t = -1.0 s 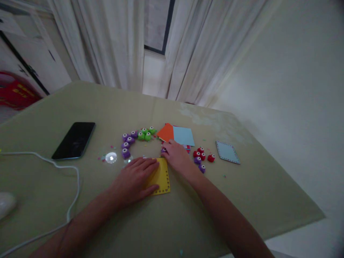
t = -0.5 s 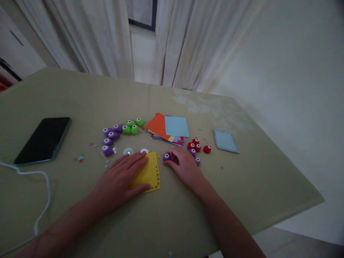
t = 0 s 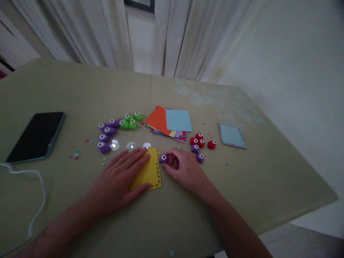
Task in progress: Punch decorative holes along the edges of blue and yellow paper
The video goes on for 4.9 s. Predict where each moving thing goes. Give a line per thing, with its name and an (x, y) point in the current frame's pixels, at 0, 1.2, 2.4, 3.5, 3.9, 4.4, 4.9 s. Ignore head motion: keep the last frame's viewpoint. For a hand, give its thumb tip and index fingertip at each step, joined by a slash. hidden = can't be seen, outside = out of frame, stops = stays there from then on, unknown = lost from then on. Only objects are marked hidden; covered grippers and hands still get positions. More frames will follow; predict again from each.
purple craft punch: (164, 159) (160, 162) (154, 163) stops
right hand: (164, 166)/(163, 160) (160, 169)/(160, 164) (156, 167)/(153, 161) (155, 168)/(152, 163) (154, 168)/(152, 159) (151, 165)/(154, 161) (151, 162)/(158, 160)

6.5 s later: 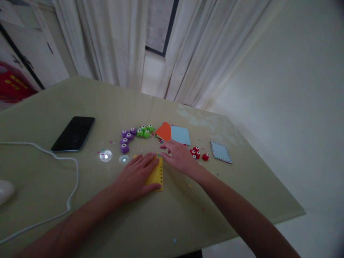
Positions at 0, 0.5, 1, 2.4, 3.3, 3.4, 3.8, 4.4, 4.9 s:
green craft punch: (147, 133) (155, 140) (167, 160) (164, 165) (161, 165) stops
left hand: (159, 184)/(160, 161) (157, 182)/(159, 159) (158, 179)/(159, 158) (157, 175)/(159, 158) stops
right hand: (162, 153)/(160, 149) (153, 142)/(152, 141) (165, 165)/(164, 159) (166, 169)/(161, 161) (164, 168)/(160, 162) (163, 167)/(160, 161) (162, 167)/(160, 161) (161, 160)/(162, 157) (159, 162)/(161, 159)

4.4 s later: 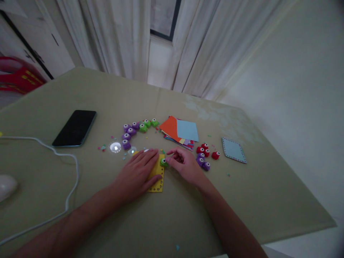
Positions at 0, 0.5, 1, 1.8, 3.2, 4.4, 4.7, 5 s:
green craft punch: (163, 163) (163, 162) (163, 162) (167, 161) hidden (200, 164) stops
green craft punch: (143, 128) (143, 128) (143, 128) (143, 128) (181, 145) (167, 155) (166, 156) (164, 157)
right hand: (165, 159)/(166, 155) (163, 160)/(166, 157) (160, 161)/(171, 159) (165, 165)/(165, 161) (180, 148)/(178, 143) (167, 158)/(167, 152) (166, 160)/(167, 153) (165, 160)/(165, 154)

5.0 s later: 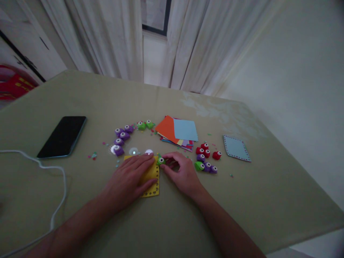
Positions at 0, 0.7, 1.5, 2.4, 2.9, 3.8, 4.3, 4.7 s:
left hand: (153, 177)/(156, 159) (154, 178)/(155, 159) (154, 178)/(156, 158) (155, 181)/(157, 159) (156, 182)/(157, 159) (157, 185)/(156, 160) (152, 184)/(153, 161) (152, 184)/(153, 163)

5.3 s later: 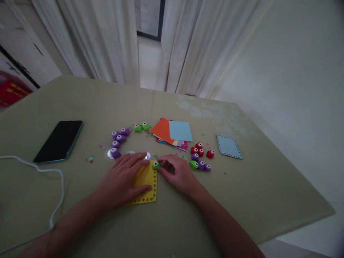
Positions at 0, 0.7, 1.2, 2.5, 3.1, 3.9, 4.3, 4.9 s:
green craft punch: (156, 165) (156, 165) (157, 164) (157, 164) (156, 164) (156, 164) (156, 164) (191, 156)
right hand: (158, 169)/(156, 161) (158, 163)/(159, 158) (151, 164)/(157, 160) (156, 163)/(164, 161) (157, 163)/(161, 164) (154, 164)/(164, 165) (154, 163)/(155, 160) (159, 147)/(156, 141)

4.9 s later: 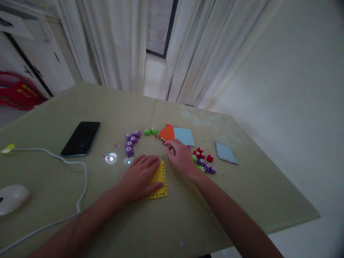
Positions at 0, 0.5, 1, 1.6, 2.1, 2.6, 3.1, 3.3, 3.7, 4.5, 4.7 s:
yellow paper square: (155, 180) (153, 177) (153, 177) (149, 184) (149, 185) (150, 185) (152, 182) stops
green craft punch: (154, 131) (156, 138) (168, 159) (168, 160) (166, 164) stops
right hand: (167, 149)/(164, 144) (156, 144)/(153, 139) (167, 164)/(166, 156) (168, 165)/(167, 158) (167, 169)/(165, 161) (166, 169)/(164, 161) (165, 169)/(164, 161) (165, 168)/(164, 162) (165, 168)/(164, 161) (165, 169)/(164, 160) (165, 166)/(165, 159)

